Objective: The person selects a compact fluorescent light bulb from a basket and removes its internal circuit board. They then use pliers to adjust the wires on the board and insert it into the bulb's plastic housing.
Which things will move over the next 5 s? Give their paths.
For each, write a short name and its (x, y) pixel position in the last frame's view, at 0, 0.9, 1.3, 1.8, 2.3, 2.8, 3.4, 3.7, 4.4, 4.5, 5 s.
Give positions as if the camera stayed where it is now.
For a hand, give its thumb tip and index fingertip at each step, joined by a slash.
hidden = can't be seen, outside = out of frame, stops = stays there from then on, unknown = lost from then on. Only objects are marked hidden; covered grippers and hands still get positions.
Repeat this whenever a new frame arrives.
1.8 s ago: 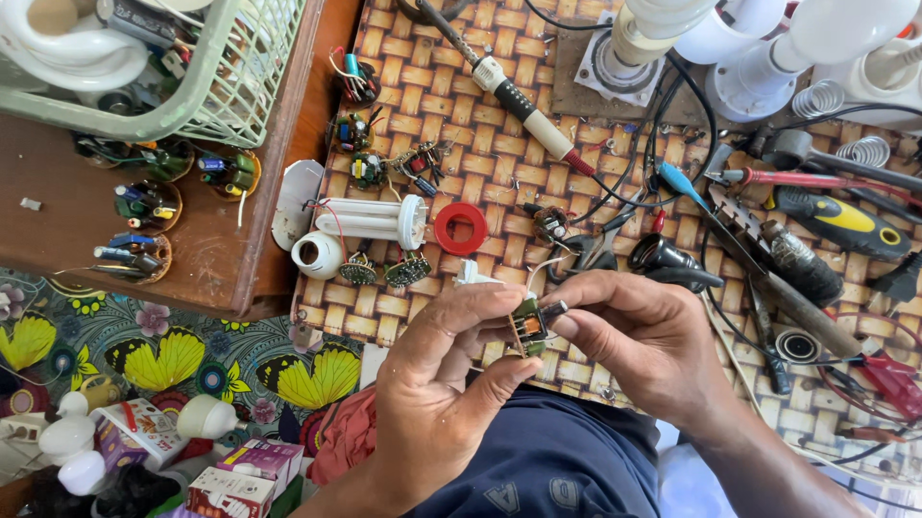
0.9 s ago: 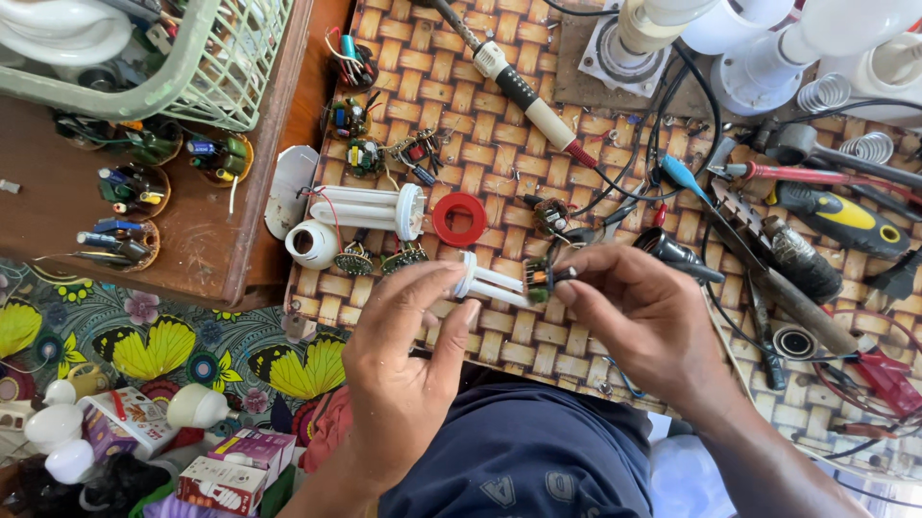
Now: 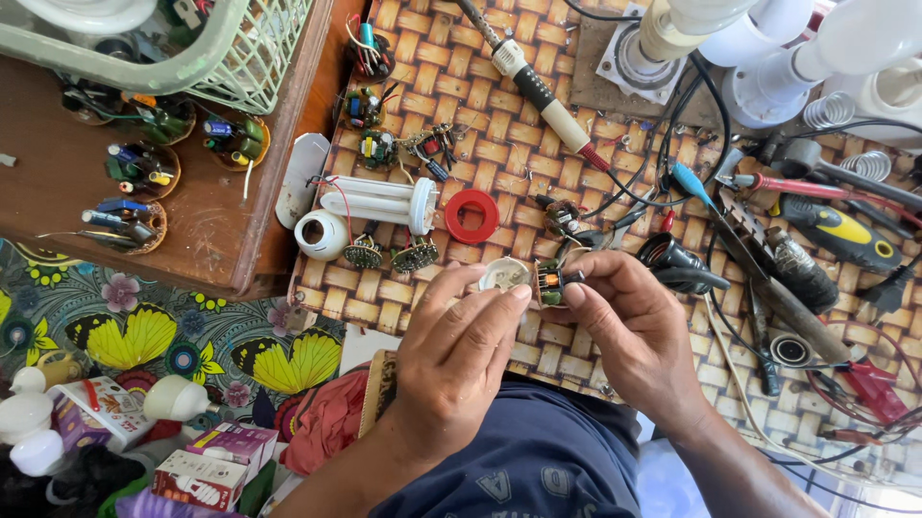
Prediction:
small round circuit board: (552, 283) (571, 293) (593, 285) (593, 320) (593, 334) (587, 345) (594, 352) (592, 352) (589, 340) (589, 340) (596, 345)
white fluorescent tube with round base: (504, 279) (520, 307) (513, 298) (536, 315) (560, 335) (566, 351) stops
left hand: (519, 308)/(520, 289) (550, 325)/(506, 268) (542, 307)/(506, 247) (547, 331)/(537, 251) (578, 363)/(575, 287) (594, 384)/(592, 309) (598, 384)/(593, 319) (599, 383)/(595, 320) (596, 372)/(590, 309) (597, 372)/(590, 308) (601, 372)/(598, 313)
right hand: (574, 294)/(570, 279) (597, 296)/(585, 280) (614, 295)/(606, 278) (617, 332)/(616, 316) (619, 348)/(624, 336) (617, 360)/(618, 342) (620, 361)/(619, 345) (619, 360)/(618, 347) (612, 349)/(610, 336) (613, 348)/(610, 336) (619, 352)/(614, 338)

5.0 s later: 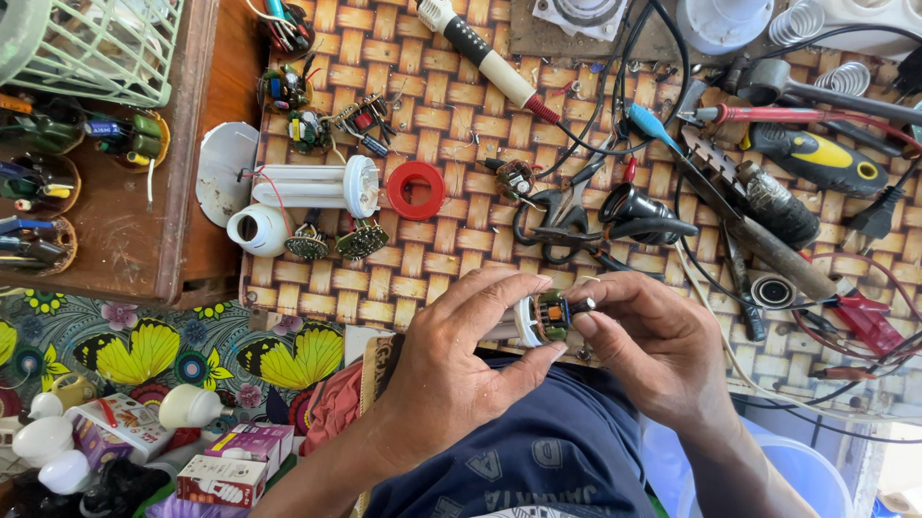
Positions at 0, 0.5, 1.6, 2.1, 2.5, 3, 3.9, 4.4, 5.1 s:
left hand: (557, 344)/(546, 281) (558, 346)/(545, 284) (547, 329)/(536, 281) (539, 334)/(537, 287) (538, 330)/(538, 286) (542, 330)/(536, 281) (533, 328)/(531, 275) (530, 310)/(535, 277) (537, 342)/(540, 297)
right hand: (581, 319)/(576, 304) (582, 323)/(577, 305) (584, 334)/(558, 313) (563, 311)/(563, 315) (562, 306)/(570, 317) (574, 338)/(554, 313) (577, 341)/(554, 322) (562, 326)/(547, 322) (561, 334)/(558, 322)

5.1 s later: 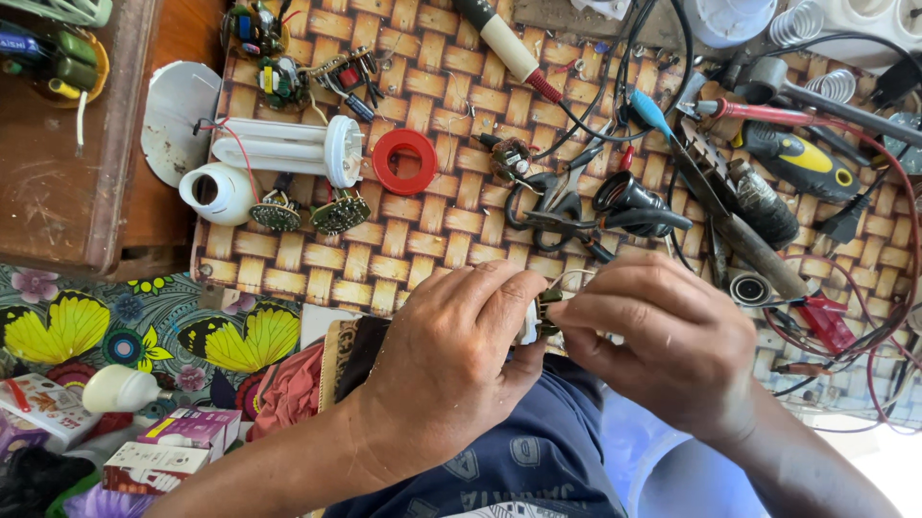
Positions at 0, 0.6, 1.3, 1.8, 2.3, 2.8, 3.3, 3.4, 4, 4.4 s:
small round circuit board: (549, 309) (541, 304) (534, 299) (535, 300) (536, 312) (530, 300) (532, 292) (527, 290) (571, 270) (563, 297)
white fluorescent tube with round base: (527, 324) (525, 324) (516, 321) (518, 324) (516, 321) (507, 314) (511, 310) (505, 307) (528, 285) (523, 313)
black-handled needle-nose pliers: (598, 233) (598, 233) (598, 233) (598, 233) (598, 233) (598, 233) (598, 233) (598, 233) (598, 233) (622, 219)
left hand: (531, 332)/(539, 284) (538, 320)/(526, 272) (529, 321)/(514, 270) (532, 323)/(521, 270) (540, 329)/(530, 274) (527, 321)/(518, 270) (527, 310)/(521, 263) (523, 306)/(521, 261) (576, 305)/(567, 243) (562, 334)/(566, 278)
right hand: (561, 325)/(558, 311) (560, 338)/(563, 317) (549, 319)/(547, 311) (554, 316)/(546, 312) (567, 302)/(553, 289) (547, 343)/(549, 329) (549, 310)/(549, 306) (544, 305)/(545, 302) (672, 244)/(659, 210) (703, 247)/(692, 215)

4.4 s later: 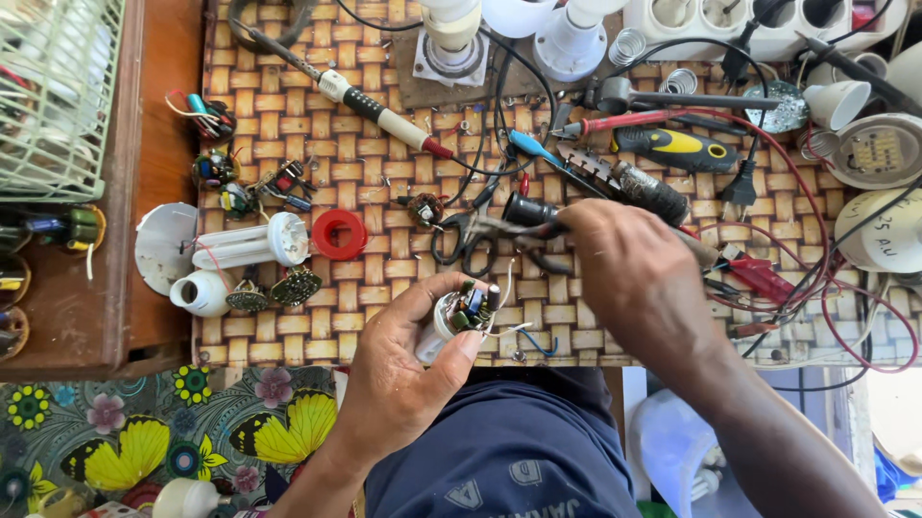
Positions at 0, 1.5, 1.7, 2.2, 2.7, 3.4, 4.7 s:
small round circuit board: (471, 307) (484, 341) (486, 344) (477, 333) (450, 320) (451, 313) (466, 312)
white fluorescent tube with round base: (439, 328) (444, 361) (447, 364) (453, 347) (435, 342) (440, 333) (455, 331)
black-handled needle-nose pliers: (536, 232) (532, 290) (528, 296) (531, 298) (576, 341) (553, 339) (548, 334)
left hand: (473, 338)/(474, 291) (479, 379)/(482, 311) (480, 380)/(487, 320) (474, 368)/(483, 320) (462, 340)/(430, 291) (457, 334)/(433, 286) (474, 333)/(447, 290)
right hand: (591, 237)/(568, 214) (508, 335)/(533, 309) (507, 339)/(531, 319) (514, 344)/(538, 323) (548, 353)/(585, 345) (523, 354)/(559, 349) (519, 347)/(549, 344)

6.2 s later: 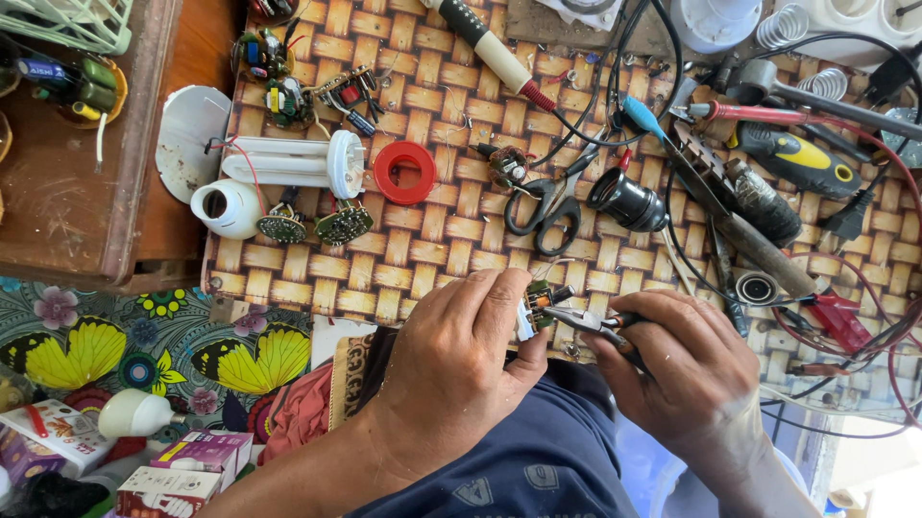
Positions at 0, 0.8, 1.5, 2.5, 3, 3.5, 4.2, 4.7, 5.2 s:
small round circuit board: (540, 304) (527, 288) (520, 285) (515, 271) stops
white fluorescent tube with round base: (523, 319) (513, 308) (508, 308) (503, 293) (500, 288) (504, 291) stops
black-handled needle-nose pliers: (601, 327) (589, 325) (585, 330) (579, 311) (576, 305) (577, 308) (578, 300) (578, 310) (585, 315)
left hand: (540, 323)/(524, 275) (528, 307)/(508, 258) (526, 309)/(499, 255) (513, 288)/(489, 232) (516, 285)/(490, 230) (522, 289)/(491, 231) (527, 291)/(503, 245) stops
right hand: (592, 335)/(624, 345) (584, 332)/(627, 358) (588, 342)/(623, 364) (573, 322)/(614, 335) (567, 321)/(602, 325) (568, 322)/(611, 335) (572, 314)/(616, 331) (568, 324)/(615, 345) (570, 333)/(617, 354)

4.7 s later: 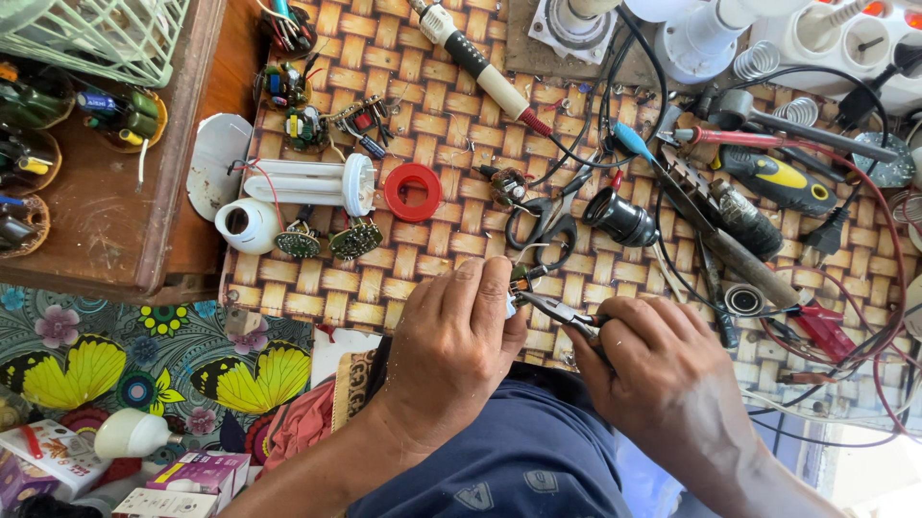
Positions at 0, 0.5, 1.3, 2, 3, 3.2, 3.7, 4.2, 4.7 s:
small round circuit board: (520, 281) (519, 278) (517, 293) (529, 327) (527, 309) (526, 305) (522, 302) (523, 299) (517, 296)
white fluorescent tube with round base: (510, 305) (509, 301) (499, 306) (509, 338) (511, 329) (510, 325) (506, 320) (509, 320) (502, 316)
black-handled needle-nose pliers: (575, 319) (582, 324) (593, 345) (577, 327) (587, 339) (587, 333) (581, 334) (577, 320) (569, 314)
left hand: (523, 301)/(500, 254) (522, 304)/(502, 253) (517, 309)/(505, 264) (533, 340)/(520, 291) (532, 329)/(515, 279) (528, 322)/(513, 277) (525, 323)/(508, 271) (522, 320)/(507, 270) (514, 314)/(501, 270)
right hand: (566, 333)/(609, 352) (568, 341)/(612, 361) (593, 363)/(587, 393) (569, 344)/(613, 349) (582, 354)/(623, 370) (581, 348)/(622, 366) (581, 348)/(625, 368) (571, 338)/(623, 347) (558, 329)/(596, 334)

